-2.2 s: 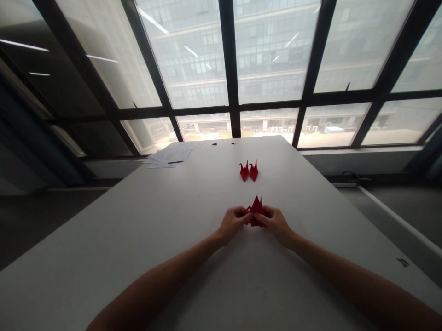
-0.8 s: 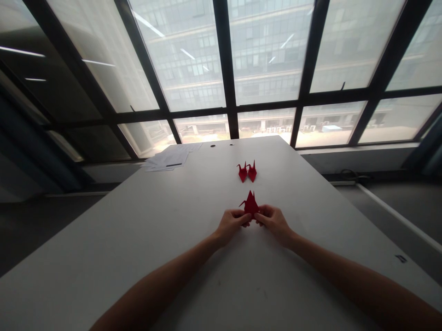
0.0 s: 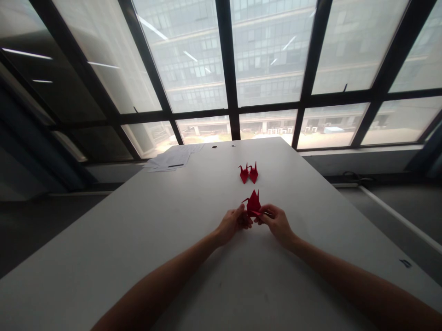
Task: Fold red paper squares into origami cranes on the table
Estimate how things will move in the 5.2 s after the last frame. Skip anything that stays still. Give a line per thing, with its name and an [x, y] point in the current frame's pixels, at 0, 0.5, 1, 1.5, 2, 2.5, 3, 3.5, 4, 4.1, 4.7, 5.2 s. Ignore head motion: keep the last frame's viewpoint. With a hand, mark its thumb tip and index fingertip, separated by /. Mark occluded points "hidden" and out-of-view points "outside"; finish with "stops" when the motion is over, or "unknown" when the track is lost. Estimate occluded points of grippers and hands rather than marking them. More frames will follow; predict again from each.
red origami crane: [253, 206] [252, 213] [252, 212] [251, 212] [252, 216] [251, 220] [251, 220] [251, 221] [251, 221] [251, 221] [256, 216] [256, 220]
left hand: [243, 204]/[252, 218] [253, 216]/[253, 218] [252, 215]/[245, 211] [251, 216]/[245, 206] [252, 215]/[251, 215] [252, 215]/[252, 216] [250, 213]/[251, 217] [252, 214]/[253, 217] [250, 213]/[251, 219] [249, 212]/[251, 218] [246, 208]/[246, 200] [240, 210]/[240, 201]
right hand: [257, 213]/[259, 214] [256, 215]/[259, 210] [255, 217]/[257, 206] [255, 215]/[259, 206] [255, 214]/[256, 213] [255, 214]/[255, 215] [255, 215]/[256, 217] [256, 214]/[257, 217] [256, 215]/[257, 218] [256, 214]/[257, 217] [263, 206]/[262, 208] [262, 213]/[261, 211]

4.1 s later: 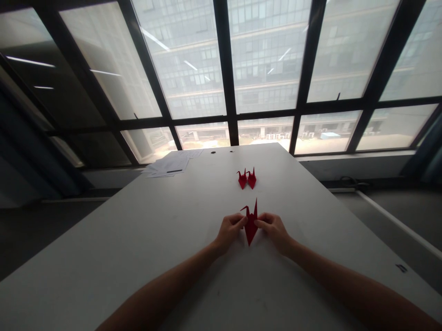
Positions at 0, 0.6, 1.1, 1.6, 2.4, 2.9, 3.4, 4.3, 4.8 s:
red origami crane: [250, 227] [255, 222] [254, 226] [266, 201] [263, 178] stops
left hand: [248, 217]/[250, 224] [244, 214]/[245, 206] [238, 216]/[239, 207] [236, 218]/[238, 208] [236, 218]/[238, 211] [236, 218]/[237, 211] [241, 216]/[244, 206] [255, 236]/[255, 216] unknown
right hand: [254, 220]/[255, 223] [261, 211]/[261, 214] [261, 218]/[259, 217] [270, 192]/[269, 193] [265, 173]/[265, 173] [263, 175]/[263, 174] [277, 175]/[276, 170] [257, 228]/[256, 213] unknown

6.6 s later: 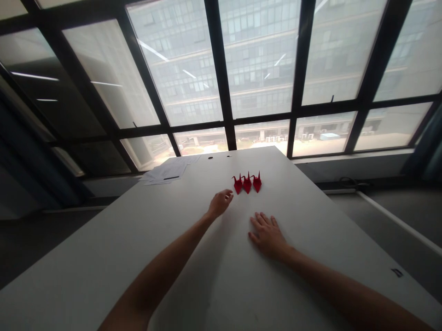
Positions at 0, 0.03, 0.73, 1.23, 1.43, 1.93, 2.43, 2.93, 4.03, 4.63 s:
red origami paper (crane): [238, 185] [238, 185] [229, 182] [234, 211] [231, 210] [230, 209] [232, 205] [237, 205] stops
left hand: [234, 195]/[233, 193] [233, 191]/[232, 189] [227, 176]/[225, 176] [233, 204]/[231, 206] [230, 203]/[229, 203] [226, 202]/[223, 204] [226, 204]/[223, 202] [230, 203]/[233, 203] [234, 207]/[233, 201] [233, 208]/[231, 200]
right hand: [250, 233]/[250, 218] [250, 233]/[250, 218] [250, 234]/[250, 219] [238, 202]/[241, 197] [233, 200]/[233, 203] [235, 199]/[233, 201] [239, 199]/[240, 196] [242, 199]/[242, 199] stops

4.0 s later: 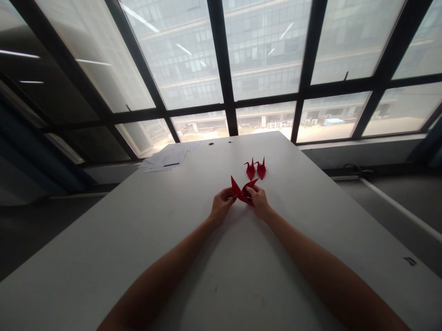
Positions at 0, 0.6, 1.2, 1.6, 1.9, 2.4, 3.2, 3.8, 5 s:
red origami paper (crane): [241, 193] [241, 194] [240, 195] [229, 191] [236, 190] [242, 187] [232, 196] [233, 200] [237, 195]
left hand: [238, 195]/[237, 188] [237, 195]/[234, 187] [235, 194]/[231, 185] [229, 190]/[222, 187] [231, 191]/[227, 189] [225, 188]/[225, 187] [228, 188]/[230, 190] [229, 190]/[232, 193] [240, 197]/[235, 193]
right hand: [245, 187]/[245, 188] [244, 189]/[244, 188] [241, 189]/[240, 188] [244, 186]/[246, 184] [237, 192]/[240, 185] [248, 187]/[248, 183] [239, 191]/[235, 189] [238, 196]/[236, 195] [239, 191]/[238, 192]

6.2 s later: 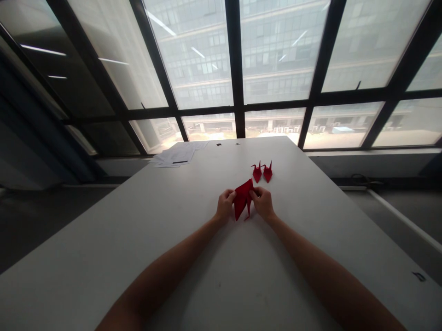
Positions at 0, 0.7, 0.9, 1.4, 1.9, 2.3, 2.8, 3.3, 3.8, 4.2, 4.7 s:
red origami paper (crane): [242, 197] [241, 196] [242, 197] [242, 193] [244, 192] [246, 191] [233, 184] [251, 179] [241, 184] [245, 187] [245, 188]
left hand: [237, 192]/[238, 195] [234, 190]/[234, 193] [235, 191]/[235, 194] [231, 190]/[232, 194] [233, 190]/[233, 194] [237, 190]/[235, 193] [232, 189]/[230, 193] [231, 187]/[231, 189] [240, 191]/[237, 189] [238, 189]/[240, 191] [245, 194]/[245, 196]
right hand: [250, 190]/[249, 191] [243, 199]/[246, 199] [248, 197]/[247, 199] [252, 193]/[251, 190] [254, 189]/[254, 193] [262, 186]/[264, 189] [252, 188]/[249, 178] [255, 182]/[255, 184] [246, 190]/[245, 193] [251, 188]/[251, 188] [252, 187]/[252, 187]

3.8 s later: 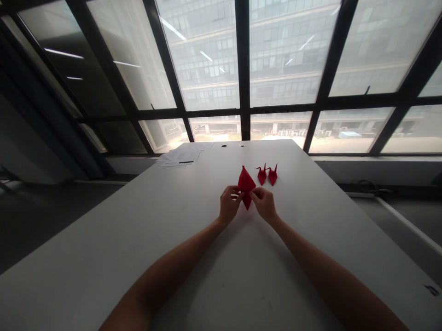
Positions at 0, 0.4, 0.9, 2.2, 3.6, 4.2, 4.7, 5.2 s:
red origami paper (crane): [246, 186] [249, 189] [250, 190] [247, 187] [251, 183] [252, 211] [253, 215] [255, 222]
left hand: [244, 193]/[242, 190] [243, 190]/[245, 192] [249, 196]/[249, 198] [236, 192]/[236, 195] [232, 186]/[233, 189] [219, 181]/[217, 175] [253, 210]/[253, 200] [250, 212]/[251, 197]
right hand: [250, 192]/[250, 194] [256, 190]/[255, 190] [256, 189]/[256, 189] [260, 189]/[257, 190] [270, 183]/[271, 186] [258, 229]/[249, 226] [257, 219]/[255, 223] [257, 220]/[251, 215]

